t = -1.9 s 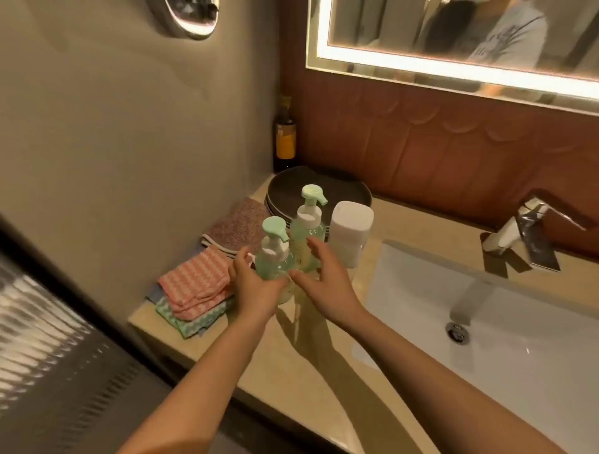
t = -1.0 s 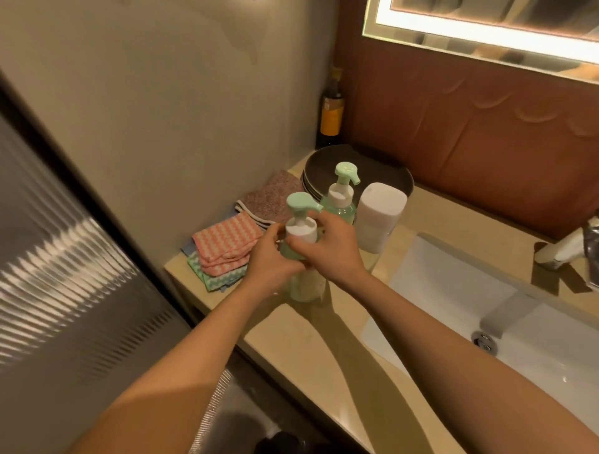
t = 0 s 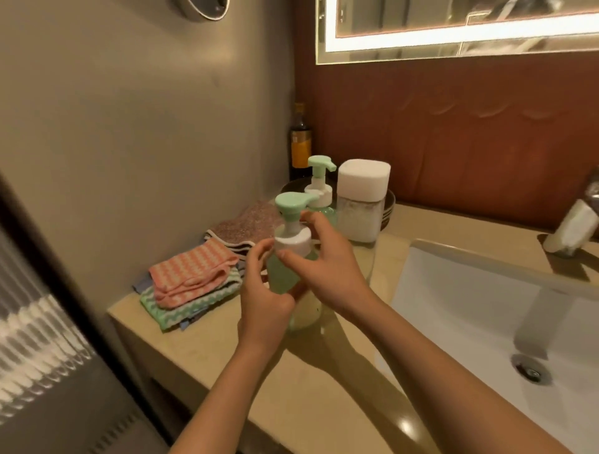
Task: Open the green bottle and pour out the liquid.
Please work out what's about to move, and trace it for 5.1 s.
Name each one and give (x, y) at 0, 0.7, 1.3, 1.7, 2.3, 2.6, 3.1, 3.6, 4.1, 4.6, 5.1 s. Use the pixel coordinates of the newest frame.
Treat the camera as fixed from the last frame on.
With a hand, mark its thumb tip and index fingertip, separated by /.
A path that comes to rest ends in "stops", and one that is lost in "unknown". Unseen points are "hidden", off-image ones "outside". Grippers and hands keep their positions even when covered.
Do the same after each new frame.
green translucent bottle: (294, 288) (302, 315) (301, 318) (302, 320) (308, 327) (310, 337) (287, 346) (258, 313) (214, 301) (214, 272) (330, 365)
green and white pump head: (293, 222) (302, 239) (298, 237) (303, 238) (319, 226) (419, 230) outside (295, 405) (252, 389) (231, 354) (231, 354)
left hand: (310, 284)/(281, 238) (328, 298)/(281, 250) (329, 296)/(285, 252) (329, 300)/(285, 251) (330, 297)/(291, 255) (335, 297)/(291, 258) (313, 300)/(263, 255) (286, 291)/(240, 245) (247, 261)/(199, 220) (249, 238)/(200, 196) (349, 315)/(308, 252)
right hand: (274, 249)/(288, 215) (265, 257)/(303, 212) (277, 253)/(300, 214) (280, 258)/(296, 214) (291, 248)/(310, 191) (348, 233)/(381, 185) (408, 314)/(458, 255) (306, 357)/(278, 332) (275, 349)/(253, 332) (297, 334)/(275, 307) (328, 350)/(346, 258)

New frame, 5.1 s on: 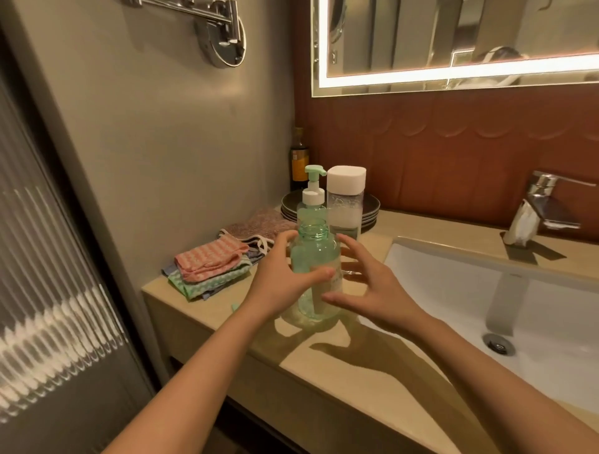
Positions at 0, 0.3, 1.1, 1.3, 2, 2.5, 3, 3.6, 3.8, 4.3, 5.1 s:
green translucent bottle: (315, 276) (320, 290) (310, 275) (311, 265) stops
green translucent bottle: (312, 219) (312, 219) (312, 219) (312, 219) (311, 223) (278, 178) (311, 193) (377, 324) (374, 313) (374, 311) (352, 319)
green and white pump head: (314, 184) (314, 184) (314, 184) (314, 184) (314, 184) (301, 125) (349, 106) (363, 224) (368, 217) (371, 220) (360, 222)
left hand: (333, 271)/(304, 230) (332, 306)/(301, 233) (276, 277)/(243, 253) (273, 236)/(251, 224) (323, 232)/(301, 207) (298, 184)/(268, 153) (346, 215)/(301, 151) (396, 335)/(367, 260) (403, 321)/(369, 251) (398, 321)/(362, 254) (372, 331)/(345, 255)
right hand: (318, 293)/(332, 232) (305, 304)/(329, 237) (300, 305)/(320, 239) (329, 253)/(328, 237) (353, 214)/(329, 227) (343, 190)/(322, 207) (344, 129)/(341, 121) (347, 260)/(345, 232) (361, 245)/(349, 197) (340, 255)/(369, 190) (324, 255)/(341, 197)

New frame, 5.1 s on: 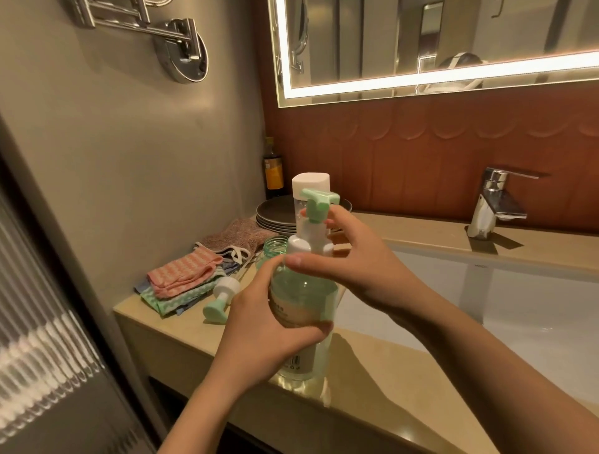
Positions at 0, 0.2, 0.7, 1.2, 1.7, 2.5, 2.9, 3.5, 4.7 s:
green translucent bottle: (272, 256) (272, 256) (272, 256) (272, 256) (272, 256) (272, 256) (272, 256) (272, 256) (287, 279)
green translucent bottle: (302, 320) (302, 323) (306, 327) (302, 325) (304, 326) (256, 320) (176, 327) (151, 330) (252, 318)
green and white pump head: (314, 227) (308, 231) (313, 238) (312, 236) (315, 240) (374, 166) (273, 281) (232, 328) hidden
left hand: (331, 331)/(305, 259) (328, 331)/(303, 260) (331, 340)/(311, 270) (326, 338)/(305, 263) (329, 341)/(307, 268) (285, 333)/(254, 265) (213, 325)/(174, 275) (183, 333)/(157, 284) (286, 326)/(247, 270)
right hand: (277, 261)/(295, 205) (293, 262)/(302, 204) (282, 274)/(291, 226) (290, 264)/(301, 215) (289, 271)/(297, 217) (349, 187)/(366, 144) (266, 301)/(269, 249) (253, 305)/(253, 312) (295, 280)/(312, 240)

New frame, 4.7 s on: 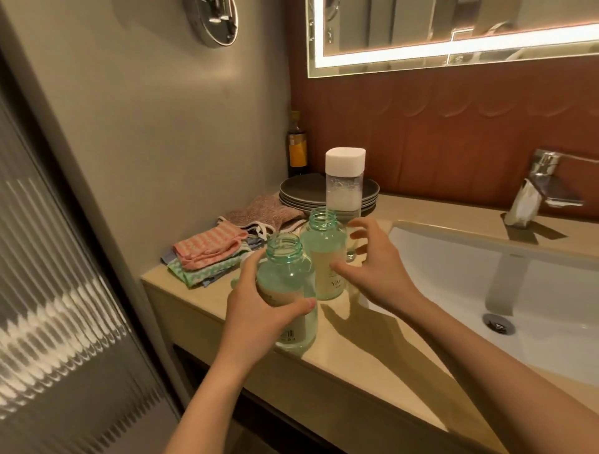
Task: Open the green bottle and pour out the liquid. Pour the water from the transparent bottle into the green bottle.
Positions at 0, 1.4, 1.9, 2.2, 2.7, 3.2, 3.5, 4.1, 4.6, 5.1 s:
green translucent bottle: (287, 293) (302, 275) (311, 283) stops
tall transparent bottle: (343, 211) (344, 208) (379, 223) (409, 232) (429, 297) (427, 298) (424, 291) (419, 288) stops
white square cap: (345, 161) (345, 161) (387, 166) (420, 164) (439, 199) (437, 212) (439, 212) (439, 210) stops
left hand: (320, 303)/(281, 245) (328, 305)/(273, 222) (310, 274)/(274, 216) (327, 233)/(299, 181) (471, 209)/(446, 159) (450, 229)/(456, 175) (463, 224)/(452, 174) (467, 204)/(459, 161) (458, 211)/(440, 160) (424, 216)/(410, 154)
right hand: (326, 258)/(345, 218) (329, 215)/(348, 193) (363, 215)/(391, 197) (390, 219)/(422, 196) (396, 284)/(424, 250) (390, 308)/(412, 226) (384, 297)/(411, 221) stops

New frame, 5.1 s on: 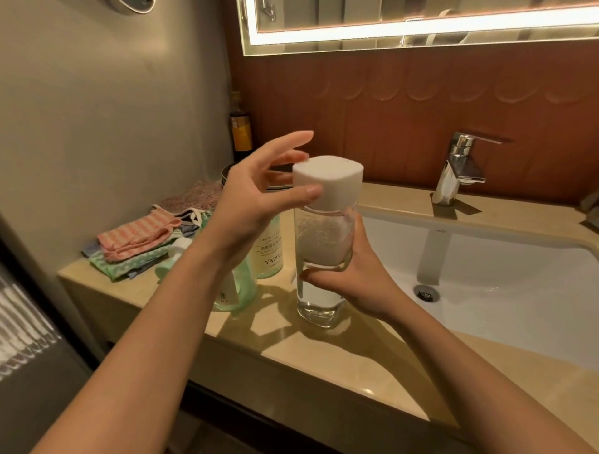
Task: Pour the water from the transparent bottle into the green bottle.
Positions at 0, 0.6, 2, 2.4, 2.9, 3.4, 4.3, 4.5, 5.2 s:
tall transparent bottle: (323, 264) (323, 264) (344, 252) (392, 227) (408, 225) (359, 220) (332, 202) (331, 200) (332, 190)
white square cap: (328, 182) (327, 181) (261, 197) (356, 308) (430, 355) (430, 350) stops
left hand: (322, 192)/(312, 132) (342, 199)/(339, 139) (291, 207)/(279, 162) (376, 335)/(367, 273) (462, 388)/(426, 298) (349, 235)/(328, 204) (318, 196)/(313, 196) (317, 193)/(315, 195) (311, 183)/(315, 197)
right hand: (298, 274)/(327, 201) (298, 275)/(328, 202) (318, 265)/(348, 201) (363, 247)/(398, 182) (378, 243)/(413, 179) (330, 238)/(359, 173) (311, 223)/(312, 167) (312, 217)/(310, 164) (305, 206)/(298, 152)

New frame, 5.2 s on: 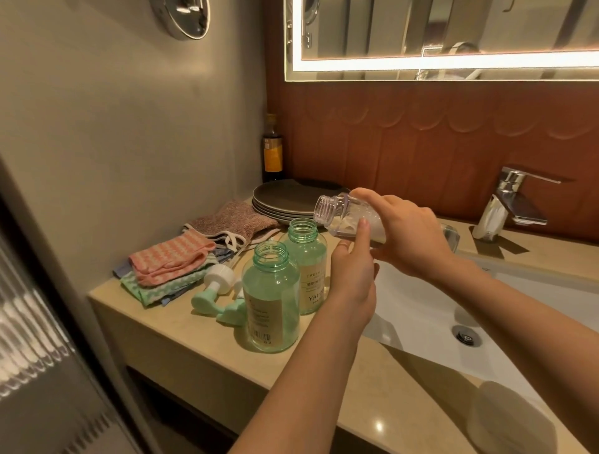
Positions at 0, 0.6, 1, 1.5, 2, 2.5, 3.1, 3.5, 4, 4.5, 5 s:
tall transparent bottle: (386, 226) (389, 220) (387, 218) (386, 217) (388, 215) stops
left hand: (365, 218)/(363, 231) (365, 217)/(367, 227) (361, 215)/(367, 226) (358, 215)/(364, 224) (359, 214)/(366, 222) stops
right hand: (353, 240)/(351, 184) (359, 231)/(350, 178) (355, 230)/(346, 177) (357, 230)/(344, 175) (360, 227)/(344, 175) (362, 226)/(345, 173) (362, 224)/(343, 172) stops

